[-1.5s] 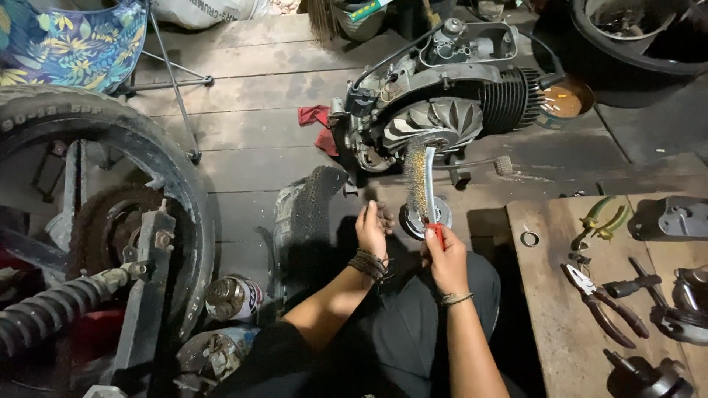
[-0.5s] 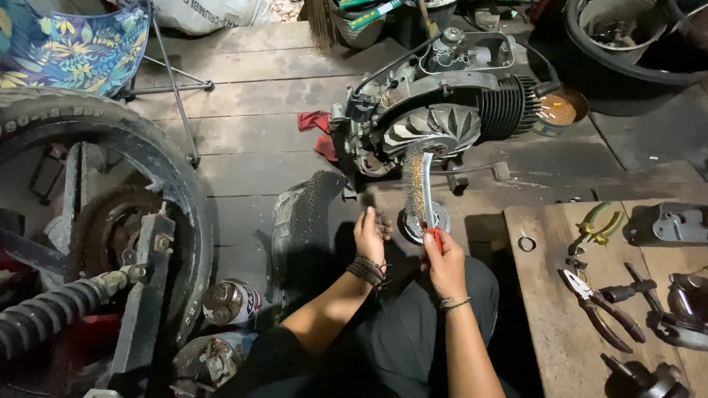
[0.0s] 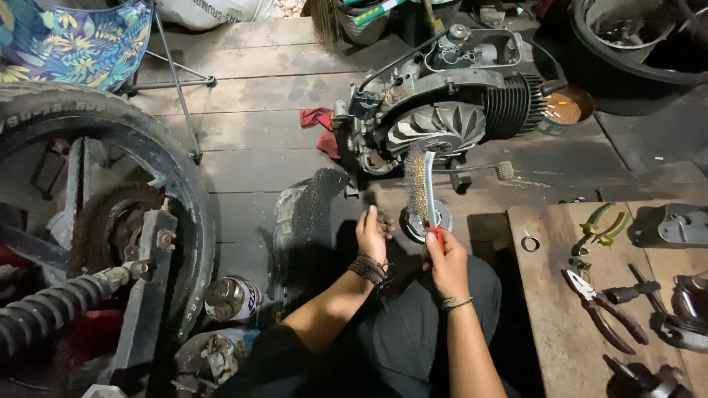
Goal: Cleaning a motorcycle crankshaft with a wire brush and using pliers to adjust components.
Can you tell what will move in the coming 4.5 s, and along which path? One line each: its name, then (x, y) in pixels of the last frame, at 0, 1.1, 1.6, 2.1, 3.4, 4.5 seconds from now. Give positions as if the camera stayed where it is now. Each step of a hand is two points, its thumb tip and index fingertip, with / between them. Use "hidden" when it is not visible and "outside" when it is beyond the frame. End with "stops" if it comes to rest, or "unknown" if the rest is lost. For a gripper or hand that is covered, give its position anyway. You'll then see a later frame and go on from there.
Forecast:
red-handled wire brush: (428, 208) (429, 206) (427, 205) (426, 204) (643, 230) outside
left hand: (373, 206)/(383, 212) (378, 206)/(389, 212) (376, 206)/(387, 212) (380, 205)/(389, 212) (491, 161)/(513, 171) (632, 355)/(626, 327)
right hand: (430, 234)/(426, 235) (430, 235)/(427, 238) (429, 235)/(424, 240) (427, 233)/(424, 242) (641, 263)/(587, 242) outside

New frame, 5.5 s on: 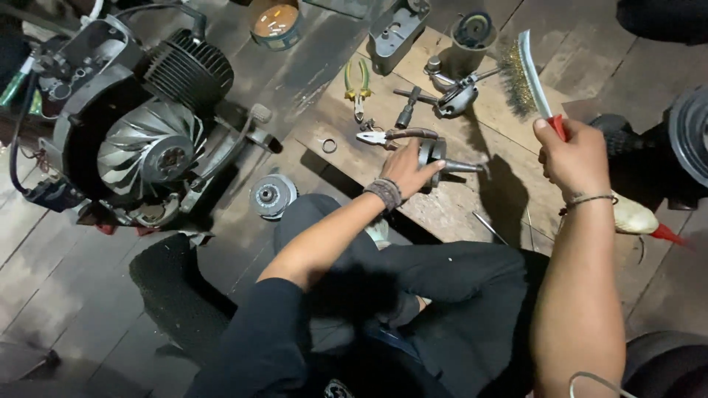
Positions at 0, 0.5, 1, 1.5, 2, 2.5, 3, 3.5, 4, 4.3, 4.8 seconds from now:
red-handled wire brush: (539, 97) (520, 101) (510, 102) (515, 102) (466, 115) (420, 141) (419, 130) (406, 144) (415, 138) (413, 141) (413, 146)
metal crankshaft: (433, 163) (379, 141) (347, 130) (361, 140) (376, 159) (385, 161) stops
left hand: (444, 162)/(420, 138) (370, 125)/(363, 129) (341, 122)/(311, 123) (355, 128)/(330, 126) (377, 140)/(342, 141) (376, 142)/(349, 150) stops
right hand: (537, 121)/(542, 143) (522, 125)/(524, 140) (514, 126)/(523, 151) (515, 126)/(523, 146) (466, 141)/(478, 150) (432, 167)/(438, 150) (433, 164)/(440, 137) (419, 178)/(425, 165) (431, 165)/(434, 153) (429, 168)/(433, 161) (428, 175)/(432, 169)

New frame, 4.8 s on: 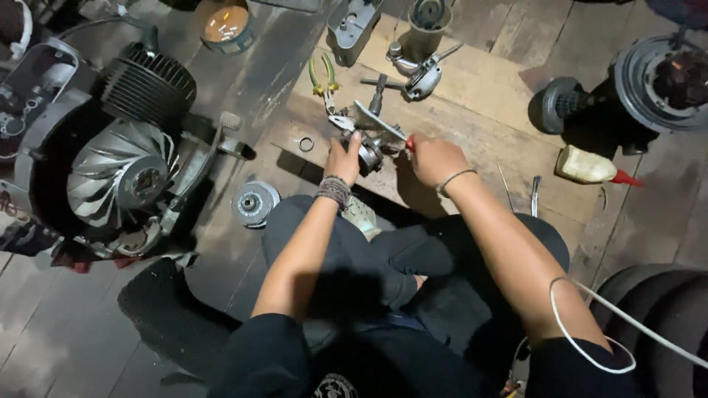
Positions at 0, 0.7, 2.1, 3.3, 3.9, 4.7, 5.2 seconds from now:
red-handled wire brush: (394, 130) (398, 128) (419, 109) (393, 134) (401, 130) (400, 130) (396, 135)
right hand: (413, 157)/(415, 151) (416, 155)/(420, 149) (430, 137)/(435, 133) (404, 164)/(409, 160) (414, 157)/(419, 150) (415, 158)/(416, 154) (411, 162)/(414, 157)

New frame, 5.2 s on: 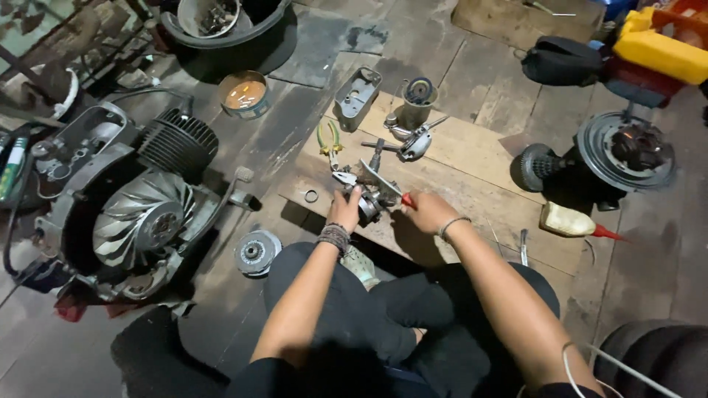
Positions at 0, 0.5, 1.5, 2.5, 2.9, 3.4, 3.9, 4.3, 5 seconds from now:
red-handled wire brush: (393, 187) (392, 190) (398, 181) (388, 188) (401, 180) (395, 183) (411, 164) (409, 170) (382, 186)
left hand: (359, 185)/(337, 193) (361, 186)/(338, 192) (359, 185)/(335, 192) (360, 185)/(337, 191) (361, 186)/(336, 192) (359, 185)/(336, 191) (341, 180)/(334, 190) (363, 182)/(334, 188) (349, 182)/(330, 189)
right hand: (406, 211)/(410, 207) (401, 210)/(409, 211) (409, 203)/(416, 201) (401, 217)/(407, 214) (413, 203)/(418, 199) (408, 211)/(411, 207) (422, 191)/(430, 189) (419, 195)/(425, 188) (393, 214)/(399, 213)

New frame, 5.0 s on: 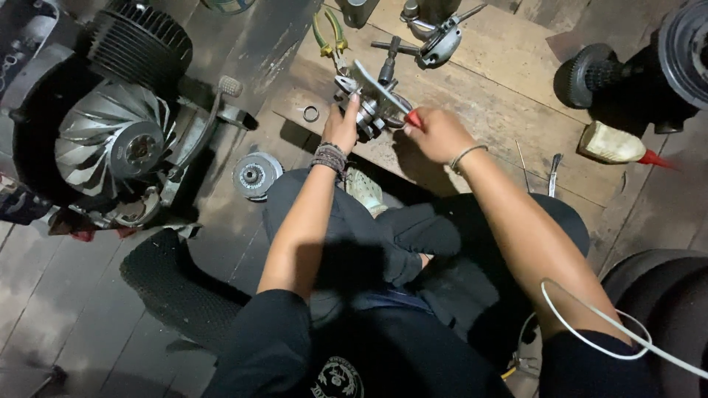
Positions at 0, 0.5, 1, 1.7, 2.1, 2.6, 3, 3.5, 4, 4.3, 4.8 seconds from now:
red-handled wire brush: (396, 102) (403, 98) (410, 87) (406, 90) (400, 97) (399, 95) (399, 96) (399, 96) (398, 98) (398, 96) (393, 99)
left hand: (356, 96)/(334, 106) (362, 95)/(337, 103) (367, 98)/(339, 106) stops
right hand: (407, 137)/(414, 135) (415, 125)/(419, 132) (418, 114)/(427, 112) (413, 118)/(421, 117) (407, 123)/(418, 127) (405, 123)/(416, 125) stops

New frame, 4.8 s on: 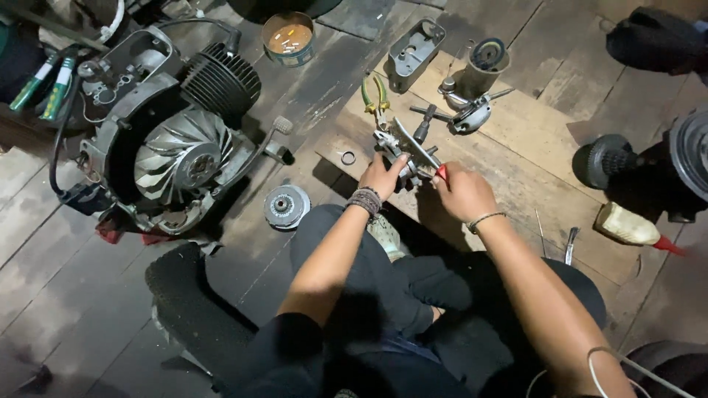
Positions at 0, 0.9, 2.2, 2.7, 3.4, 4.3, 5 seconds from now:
red-handled wire brush: (427, 156) (441, 148) (450, 142) (449, 125) (489, 141) (477, 115) (455, 127)
left hand: (408, 154)/(378, 155) (411, 155)/(380, 156) (416, 150)/(375, 142) (368, 136)/(351, 132) (439, 145)/(431, 137) (409, 143)/(394, 141) (394, 108)/(383, 105)
right hand: (435, 182)/(442, 180) (448, 173)/(453, 165) (455, 167)/(463, 161) (454, 154)/(464, 153) (488, 173)/(498, 156) (478, 147)/(473, 143) (465, 152)/(465, 158)

